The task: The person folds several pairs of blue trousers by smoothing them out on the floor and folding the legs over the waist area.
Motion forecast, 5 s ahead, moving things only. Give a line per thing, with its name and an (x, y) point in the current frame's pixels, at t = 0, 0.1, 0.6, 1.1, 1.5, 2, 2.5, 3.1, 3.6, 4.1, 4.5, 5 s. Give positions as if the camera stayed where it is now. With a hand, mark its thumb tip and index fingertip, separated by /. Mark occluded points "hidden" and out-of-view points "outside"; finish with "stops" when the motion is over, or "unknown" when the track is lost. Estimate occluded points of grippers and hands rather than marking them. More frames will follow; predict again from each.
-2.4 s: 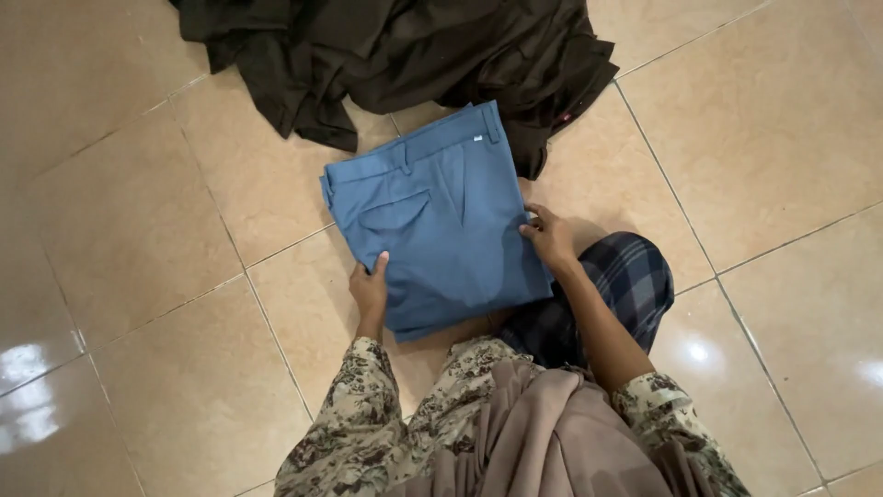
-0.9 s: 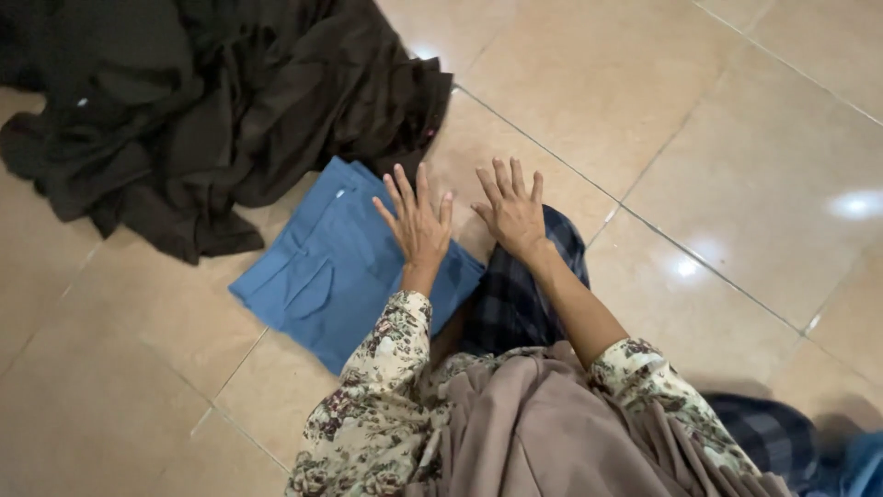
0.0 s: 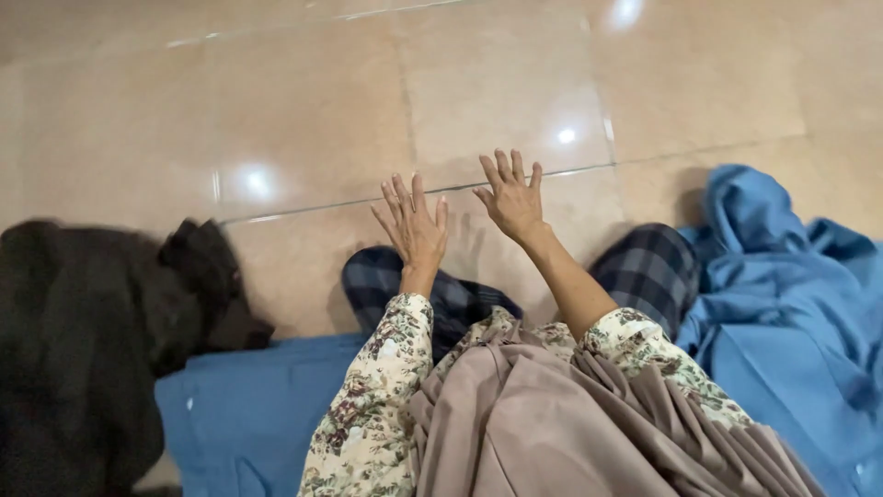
blue trousers: (786, 380) (786, 380) (786, 380) (786, 380) (786, 380) (814, 376) (747, 314) (793, 337) (835, 318) (795, 332) (841, 328) (837, 279)
left hand: (445, 202)/(416, 177) (470, 196)/(445, 168) (580, 196)/(564, 162) (723, 332)/(744, 298) (680, 354)/(737, 349) (743, 290)/(746, 289) (636, 213)/(638, 209) (690, 323)/(735, 306) (707, 207)/(697, 212) (679, 218)/(662, 182) (701, 190)/(679, 173) (628, 141)/(619, 136)
right hand: (474, 191)/(482, 159) (501, 189)/(512, 159) (605, 192)/(627, 165) (774, 344)/(806, 337) (794, 473)/(846, 475) (773, 425)/(784, 428) (855, 384)/(859, 374) (800, 362)/(813, 355) outside (685, 441)/(732, 430) (816, 325)/(820, 320) (810, 84)/(832, 69)

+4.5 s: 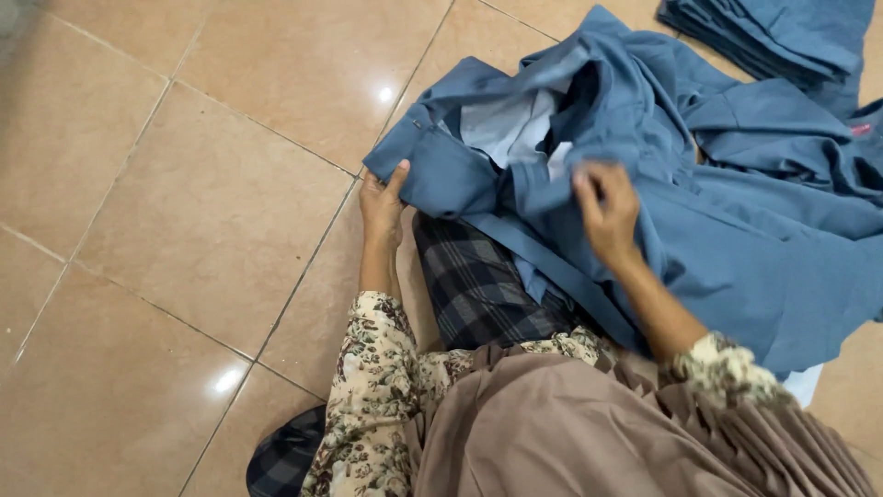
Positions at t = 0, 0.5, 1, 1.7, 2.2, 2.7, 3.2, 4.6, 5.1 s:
blue trousers: (579, 186) (525, 167) (505, 186) (518, 197) (498, 170) (423, 186) (348, 241) (291, 302) (272, 347)
left hand: (410, 157)/(390, 149) (326, 176)/(323, 168) (303, 187)/(315, 186) (318, 153)/(336, 164) (259, 150)/(254, 157) (253, 294)/(267, 302) (204, 374)/(211, 387) (238, 377)/(266, 381) (209, 475)/outside
right hand: (578, 178)/(577, 172) (345, 49)/(340, 27) (321, 227)/(317, 166) (371, 204)/(362, 174) (423, 213)/(415, 182) (377, 254)/(368, 243) (344, 298)/(333, 297) (359, 287)/(344, 284) (376, 307)/(345, 297)

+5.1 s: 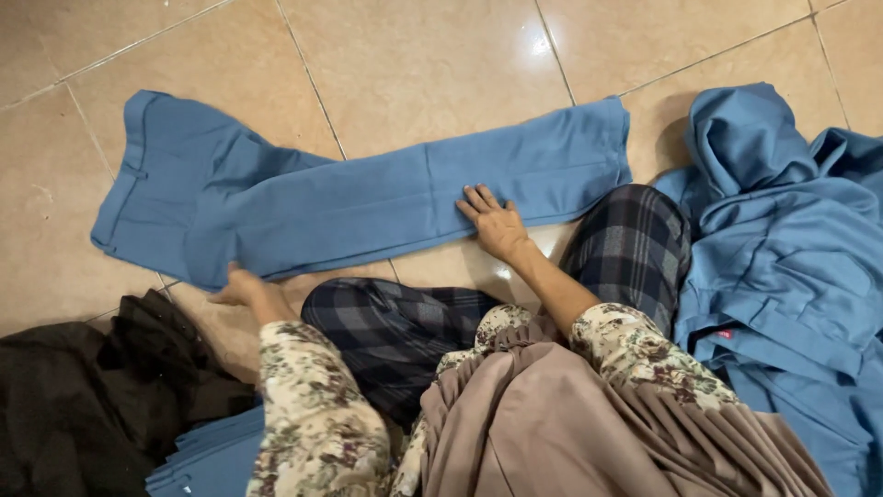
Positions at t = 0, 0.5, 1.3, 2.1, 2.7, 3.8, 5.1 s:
blue trousers: (379, 200) (379, 198) (372, 199) (374, 204) (315, 134) (342, 197) (348, 181)
left hand: (234, 263)/(206, 298) (423, 255)/(413, 219) (419, 237)/(414, 235) (445, 225)/(453, 239) (224, 149)/(231, 142) (455, 211)/(451, 185) (356, 119)/(354, 125)
right hand: (478, 234)/(459, 205) (611, 158)/(633, 145) (623, 166)/(630, 169) (672, 149)/(687, 112) (627, 40)/outside (458, 202)/(451, 177) (544, 101)/(551, 92)

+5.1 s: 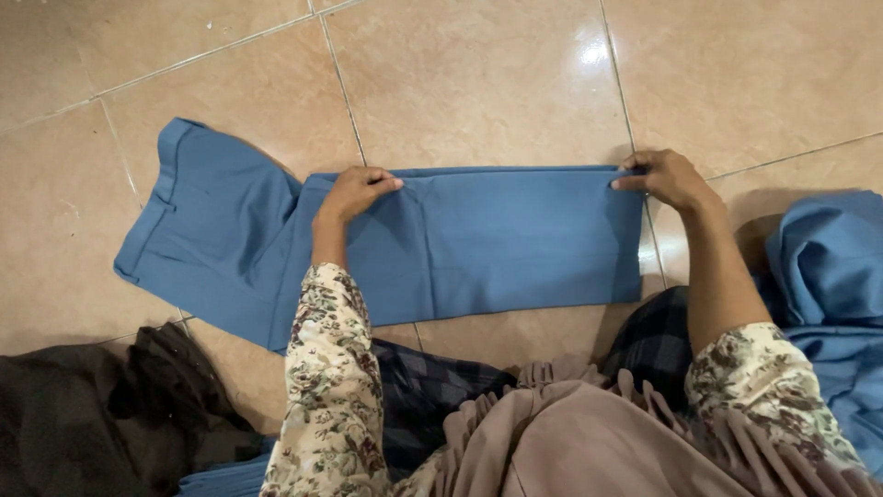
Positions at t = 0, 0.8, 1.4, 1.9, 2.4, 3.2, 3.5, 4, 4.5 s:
blue trousers: (386, 246) (395, 242) (373, 242) (472, 260) (430, 241) (397, 226) (396, 226) (534, 235) (484, 212)
left hand: (403, 185)/(399, 187) (414, 189)/(401, 155) (441, 282)/(423, 258) (563, 266)/(546, 235) (533, 239)/(531, 226) (409, 279)/(391, 254) (418, 282)/(407, 257) (600, 285)/(591, 262) (423, 254)/(412, 245)
right hand: (609, 184)/(617, 171) (611, 178)/(632, 144) (592, 241)/(626, 230) (816, 257)/(811, 223) (584, 247)/(613, 198) (586, 254)/(611, 232) (596, 244)/(598, 222) (664, 242)/(685, 206) (508, 267)/(505, 244)

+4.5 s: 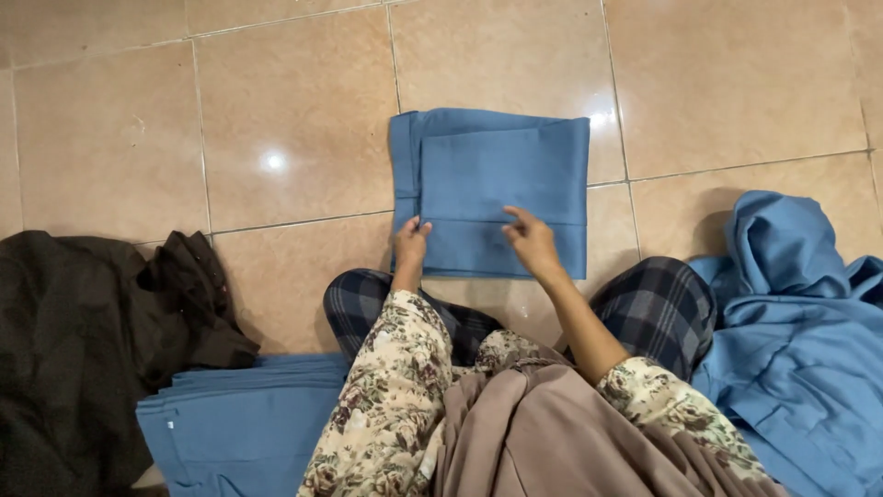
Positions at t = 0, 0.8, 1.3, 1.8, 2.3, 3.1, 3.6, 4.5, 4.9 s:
blue trousers: (490, 193) (491, 195) (424, 232) (486, 197) (487, 197) (513, 212) (505, 216) (372, 271) (361, 277)
left hand: (430, 222)/(421, 215) (444, 236)/(419, 236) (426, 228)/(404, 217) (499, 288)/(495, 299) (475, 256)/(447, 262) (453, 218)/(432, 220) (427, 217)/(422, 218) (328, 341)/(322, 346) (351, 360)/(347, 369)
right hand: (505, 228)/(505, 208) (526, 289)/(544, 242) (500, 281)/(497, 288) (528, 265)/(534, 253) (528, 264)/(534, 257) (568, 228)/(586, 219) (538, 198)/(541, 189) (425, 244)/(425, 215) (419, 242)/(411, 225)

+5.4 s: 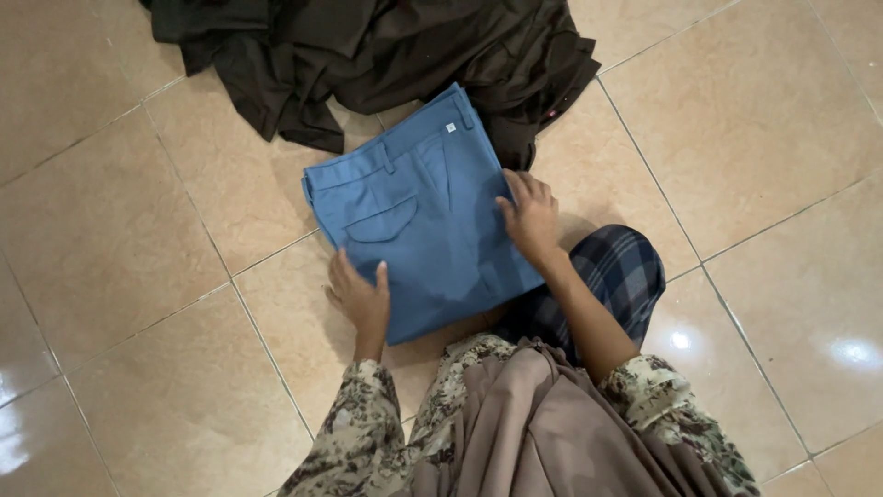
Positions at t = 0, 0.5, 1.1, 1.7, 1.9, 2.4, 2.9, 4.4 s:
blue trousers: (421, 217) (333, 264) (333, 264) (333, 264) (333, 264) hidden hidden hidden
left hand: (382, 263)/(341, 250) (379, 221)/(340, 201) (529, 179)/(508, 145) (647, 230)/(644, 193) (694, 248)/(698, 209) (794, 432)/(823, 407) (695, 478)/(736, 455) (733, 353)/(719, 341)
right hand: (499, 199)/(505, 171) (416, 209)/(416, 172) (563, 188)/(584, 159) (672, 241)/(701, 226) (726, 275)/(756, 266) (806, 446)/(847, 459) outside (759, 458)/(779, 446)

